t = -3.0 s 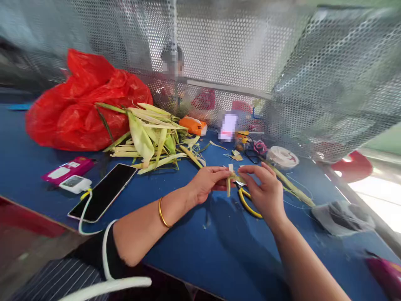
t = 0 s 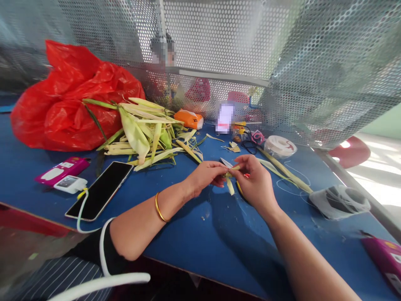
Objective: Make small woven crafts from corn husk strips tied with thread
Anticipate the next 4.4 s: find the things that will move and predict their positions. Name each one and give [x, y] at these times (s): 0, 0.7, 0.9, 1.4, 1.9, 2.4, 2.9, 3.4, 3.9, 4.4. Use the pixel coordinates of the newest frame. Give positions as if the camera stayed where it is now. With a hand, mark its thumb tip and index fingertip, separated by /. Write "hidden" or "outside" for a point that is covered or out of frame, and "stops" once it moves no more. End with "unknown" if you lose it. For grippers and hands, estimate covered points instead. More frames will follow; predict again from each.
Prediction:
small woven corn husk craft: [229, 174] [229, 170] [230, 172] [228, 171] [227, 170] [220, 166] [222, 172] [224, 165] [225, 165] [227, 166]
left hand: [230, 170]/[232, 173] [235, 168]/[233, 168] [235, 170]/[232, 170] [232, 169]/[232, 167] [236, 169]/[230, 167] [227, 166]/[226, 167] [229, 168]/[228, 171] [236, 171]/[231, 168] [235, 174]/[224, 166] [231, 167]/[226, 167]
right hand: [232, 169]/[234, 164] [236, 166]/[237, 166] [236, 167]/[237, 165] [235, 166]/[237, 165] [237, 167]/[238, 167] [232, 168]/[226, 167] [236, 170]/[227, 173] [231, 169]/[229, 173] [230, 171]/[229, 176] [234, 167]/[231, 172]

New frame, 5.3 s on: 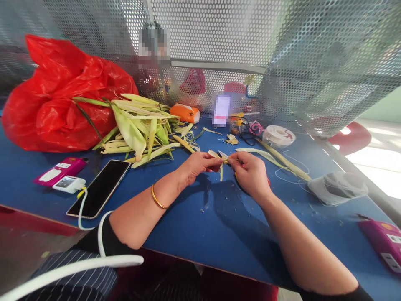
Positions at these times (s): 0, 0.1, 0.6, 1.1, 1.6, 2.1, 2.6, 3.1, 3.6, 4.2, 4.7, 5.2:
small woven corn husk craft: [222, 162] [222, 163] [218, 166] [217, 167] [218, 167] [218, 168] [214, 168] [220, 168] [215, 165] [219, 169] [218, 170] [222, 178]
thin white thread: [288, 173] [288, 173] [288, 173] [288, 173] [288, 173] [288, 173] [288, 173] [288, 173] [288, 173] [288, 171] [287, 169] [253, 171]
left hand: [227, 160]/[221, 165] [228, 160]/[224, 167] [224, 167]/[223, 167] [223, 168]/[222, 161] [228, 165]/[223, 163] [225, 167]/[222, 164] [221, 164]/[221, 163] [231, 171]/[223, 167] [228, 169]/[222, 169] [227, 164]/[225, 165] [225, 164]/[227, 165] [228, 171]/[232, 171]
right hand: [231, 160]/[228, 165] [231, 160]/[227, 165] [227, 162]/[223, 167] [226, 163]/[224, 168] [229, 163]/[227, 170] [226, 165]/[226, 171] [226, 164]/[220, 164] [225, 168]/[227, 172] [225, 165]/[225, 169] [290, 152]/[293, 154] [292, 148]/[289, 150] [234, 189]/[229, 189]

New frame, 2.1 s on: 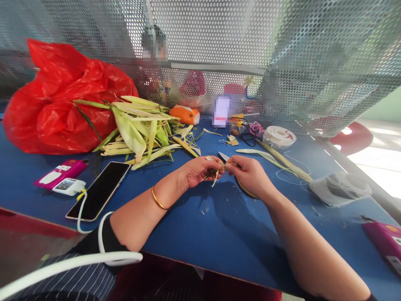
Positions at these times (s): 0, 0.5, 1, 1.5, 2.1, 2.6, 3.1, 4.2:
small woven corn husk craft: [218, 169] [214, 170] [220, 169] [215, 167] [219, 170] [218, 172] [223, 179] [200, 151]
scissors with red and yellow handles: [239, 171] [239, 171] [239, 171] [239, 171] [239, 171] [239, 171] [239, 171] [287, 229]
thin white thread: [289, 174] [289, 174] [289, 174] [289, 174] [290, 172] [288, 170] [253, 172] [233, 167]
left hand: [225, 168]/[222, 165] [221, 165]/[221, 164] [231, 172]/[223, 169] [228, 170]/[222, 170] [227, 165]/[225, 167] [225, 165]/[227, 166] [228, 172]/[232, 172] [202, 141]/[204, 141]
right hand: [226, 166]/[227, 173] [226, 165]/[220, 165] [225, 169]/[227, 173] [225, 166]/[225, 170] [291, 153]/[294, 154] [292, 148]/[290, 150] [234, 190]/[229, 191] [284, 230]/[276, 224]

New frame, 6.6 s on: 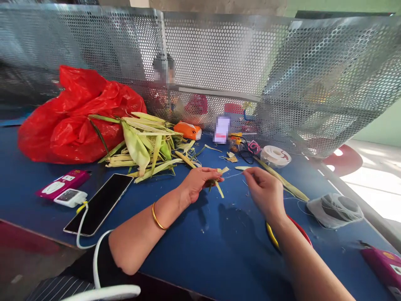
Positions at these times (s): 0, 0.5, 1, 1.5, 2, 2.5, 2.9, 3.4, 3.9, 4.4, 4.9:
small woven corn husk craft: [216, 179] [221, 183] [221, 187] [229, 186] [222, 181] [230, 193] [227, 186] [220, 186] [229, 195] [226, 183] [220, 184]
thin white thread: [235, 175] [233, 179] [226, 181] [231, 180] [227, 182] [233, 185] [231, 186] [224, 185] [232, 190] [228, 186] [221, 184]
left hand: [225, 174]/[221, 173] [231, 181]/[226, 182] [234, 184]/[228, 186] [236, 183]/[230, 182] [226, 177]/[223, 176] [239, 194]/[232, 191] [232, 186]/[230, 181] [226, 183]/[224, 183] [235, 201]/[231, 195] [229, 181]/[227, 177] [223, 183]/[224, 183]
right hand: [244, 174]/[242, 178] [233, 177]/[229, 181] [227, 178]/[227, 183] [230, 175]/[234, 182] [230, 183]/[235, 189] [230, 180]/[237, 186] [225, 185]/[231, 189] [228, 180]/[227, 190] [234, 177]/[238, 185] [228, 178]/[229, 180] [222, 185]/[223, 194]

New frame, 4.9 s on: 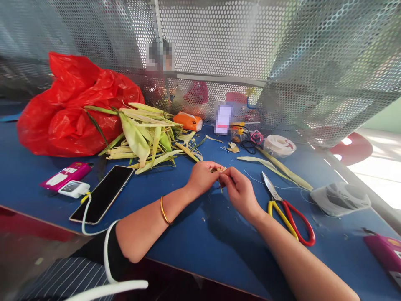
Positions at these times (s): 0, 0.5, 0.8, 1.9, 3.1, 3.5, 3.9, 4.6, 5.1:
small woven corn husk craft: [220, 174] [231, 188] [223, 172] [222, 178] [220, 191] stops
thin white thread: [221, 174] [232, 178] [226, 176] [226, 175] [216, 179] [216, 180] [220, 180] [219, 177] [224, 181]
left hand: [223, 173]/[225, 174] [239, 190]/[231, 182] [227, 169]/[223, 168] [223, 175]/[225, 175] [207, 174]/[212, 173] [211, 175]/[209, 178] [220, 179]/[220, 183] [223, 187]/[223, 187] [225, 185]/[221, 184]
right hand: [222, 175]/[223, 184] [227, 173]/[231, 181] [222, 175]/[226, 184] [230, 165]/[232, 176] [225, 179]/[223, 186] [224, 180]/[222, 186] [224, 180]/[223, 187] [224, 173]/[222, 175] [226, 183]/[224, 180]

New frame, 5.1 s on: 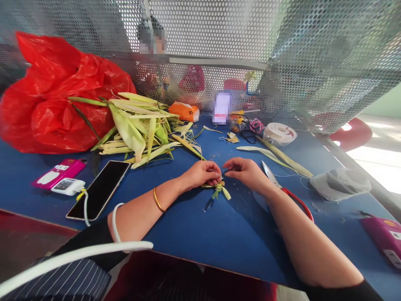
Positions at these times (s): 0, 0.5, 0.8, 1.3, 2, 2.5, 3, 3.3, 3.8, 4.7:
small woven corn husk craft: [219, 186] [219, 186] [219, 186] [219, 186] [219, 186] [219, 186] [217, 177] stops
left hand: [224, 176]/[220, 175] [225, 173]/[221, 175] [223, 172]/[221, 174] [222, 175]/[221, 174] [217, 173]/[213, 173] [221, 170]/[215, 171] [215, 168]/[215, 170] [207, 167]/[207, 169] [218, 165]/[212, 167] [220, 173]/[219, 172]
right hand: [225, 174]/[223, 171] [221, 176]/[221, 177] [224, 172]/[224, 176] [223, 171]/[220, 172] [222, 174]/[215, 172] [219, 173]/[218, 174] [226, 177]/[227, 179] [229, 176]/[231, 178] [221, 169]/[225, 172] [220, 171]/[222, 174]

